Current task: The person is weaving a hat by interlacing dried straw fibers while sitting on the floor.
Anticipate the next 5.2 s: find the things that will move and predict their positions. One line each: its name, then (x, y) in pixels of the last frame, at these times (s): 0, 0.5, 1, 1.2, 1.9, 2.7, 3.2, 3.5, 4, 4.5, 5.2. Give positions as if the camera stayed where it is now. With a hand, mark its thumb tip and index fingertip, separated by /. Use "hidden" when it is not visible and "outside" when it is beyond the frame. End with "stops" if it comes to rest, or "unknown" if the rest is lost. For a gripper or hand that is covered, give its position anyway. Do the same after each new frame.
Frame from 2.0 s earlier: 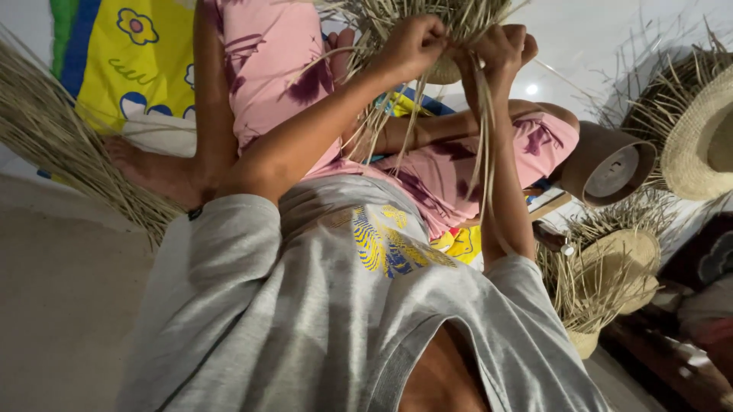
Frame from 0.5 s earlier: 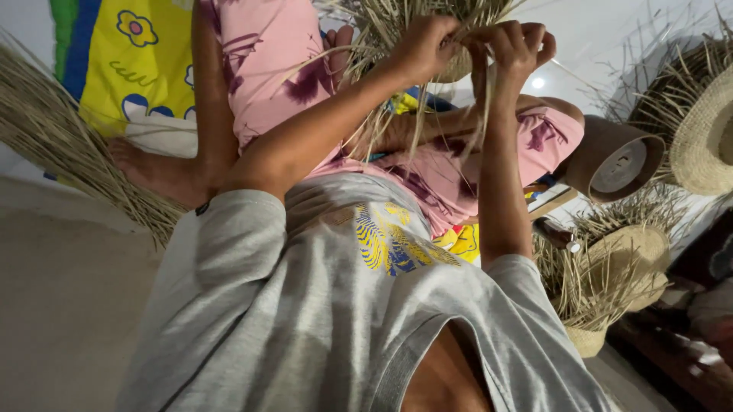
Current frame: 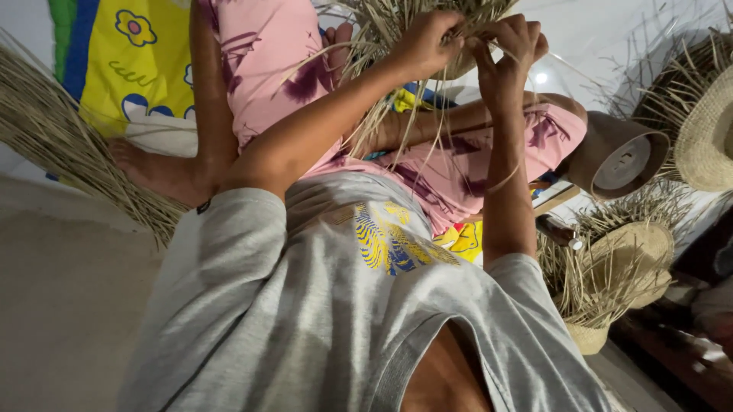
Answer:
left hand: (463, 42)/(465, 38) (462, 41)/(463, 42) (464, 40)/(463, 39) (465, 44)/(466, 41) (471, 39)/(475, 5) (476, 24)/(451, 40) (447, 38)/(444, 27) (438, 42)/(435, 36) (435, 36)/(436, 36) (438, 36)/(435, 42) (450, 31)/(445, 35)
right hand: (463, 38)/(471, 34) (462, 27)/(473, 32) (464, 32)/(471, 38) (470, 24)/(477, 31) (472, 42)/(474, 17) (449, 54)/(451, 41) (473, 47)/(462, 61) (474, 48)/(462, 59) (477, 66)/(490, 30) (434, 32)/(454, 32) (452, 23)/(458, 33)

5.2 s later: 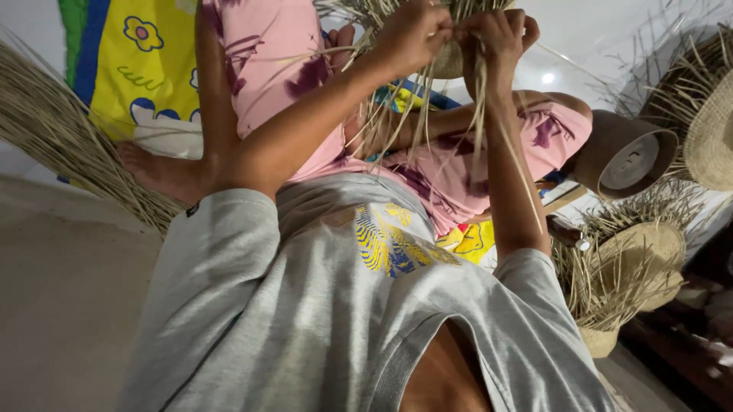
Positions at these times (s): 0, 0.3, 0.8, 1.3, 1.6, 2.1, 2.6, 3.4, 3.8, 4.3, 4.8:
left hand: (449, 31)/(443, 35) (447, 30)/(443, 20) (448, 37)/(447, 37) (450, 38)/(457, 39) (452, 35)/(452, 36) (457, 41)/(455, 41) (457, 37)/(452, 40) (460, 42)/(457, 41) (461, 35)/(445, 42) (457, 39)/(456, 35) (459, 44)/(457, 47)
right hand: (450, 23)/(456, 32) (446, 25)/(452, 28) (448, 37)/(464, 42) (456, 31)/(471, 27) (449, 43)/(456, 49) (446, 57)/(453, 47) (451, 46)/(469, 57) (461, 30)/(471, 35) (458, 43)/(463, 48) (461, 32)/(470, 38) (469, 27)/(472, 31)

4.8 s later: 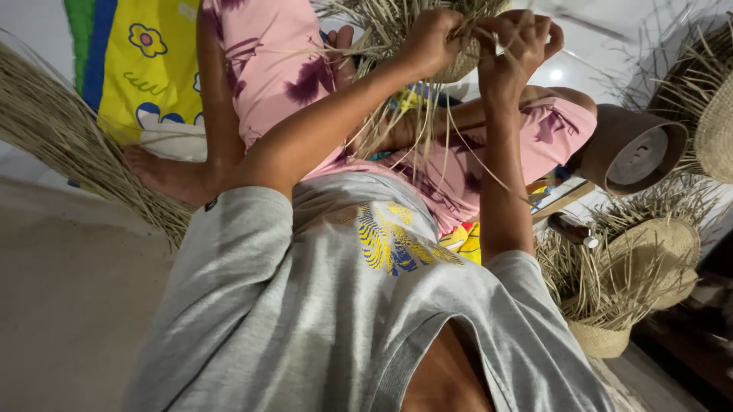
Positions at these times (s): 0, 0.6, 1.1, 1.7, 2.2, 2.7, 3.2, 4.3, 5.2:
partly woven straw hat with loose fibers: (438, 30) (438, 30) (431, 34) (435, 27) (455, 24) (451, 27) (459, 22) (450, 16) (445, 16)
left hand: (464, 38)/(462, 41) (462, 35)/(460, 34) (472, 57)/(454, 32) (472, 46)/(467, 30) (427, 66)/(417, 26) (431, 62)/(437, 48) (438, 58)/(444, 35) (429, 41)/(429, 42) (434, 32)/(432, 27)
right hand: (473, 21)/(476, 24) (451, 59)/(452, 65) outside (463, 51)/(474, 54) (393, 58)/(398, 67) (442, 41)/(446, 26) (470, 54)/(462, 71) (443, 32)/(447, 32) (457, 32)/(461, 34)

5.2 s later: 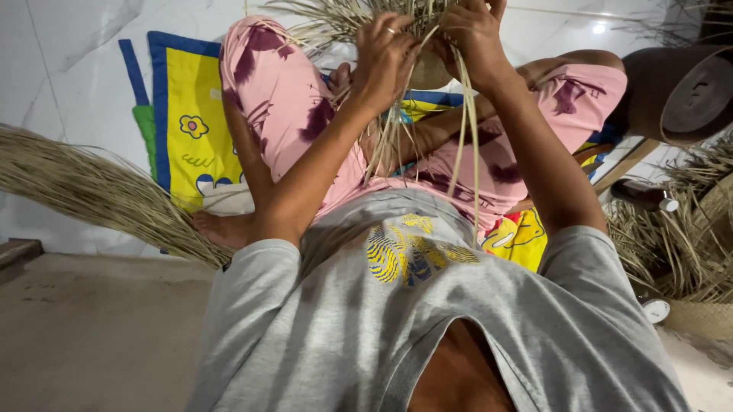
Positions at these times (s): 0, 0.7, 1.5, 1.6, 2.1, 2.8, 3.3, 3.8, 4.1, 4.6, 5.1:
left hand: (418, 48)/(415, 45) (427, 49)/(428, 47) (433, 55)/(437, 50) (434, 55)/(437, 51) (443, 54)/(444, 50) (447, 53)/(449, 48) (448, 44)/(443, 46) (446, 46)/(448, 40) (446, 45)/(444, 43) (452, 47)/(450, 43) (454, 39)/(450, 35)
right hand: (434, 42)/(439, 43) (422, 45)/(430, 46) (429, 37)/(441, 35) (427, 51)/(448, 40) (442, 35)/(450, 31) (446, 42)/(454, 30) (439, 34)/(451, 29) (451, 25)/(463, 29) (451, 35)/(462, 45) (451, 37)/(461, 25) (450, 67)/(453, 64)

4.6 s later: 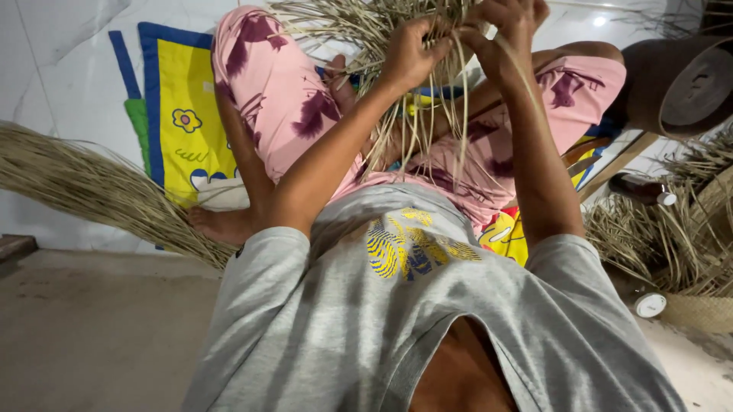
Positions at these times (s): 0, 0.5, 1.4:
right hand: (453, 31)/(464, 20) (451, 62)/(454, 60) (460, 40)/(458, 34)

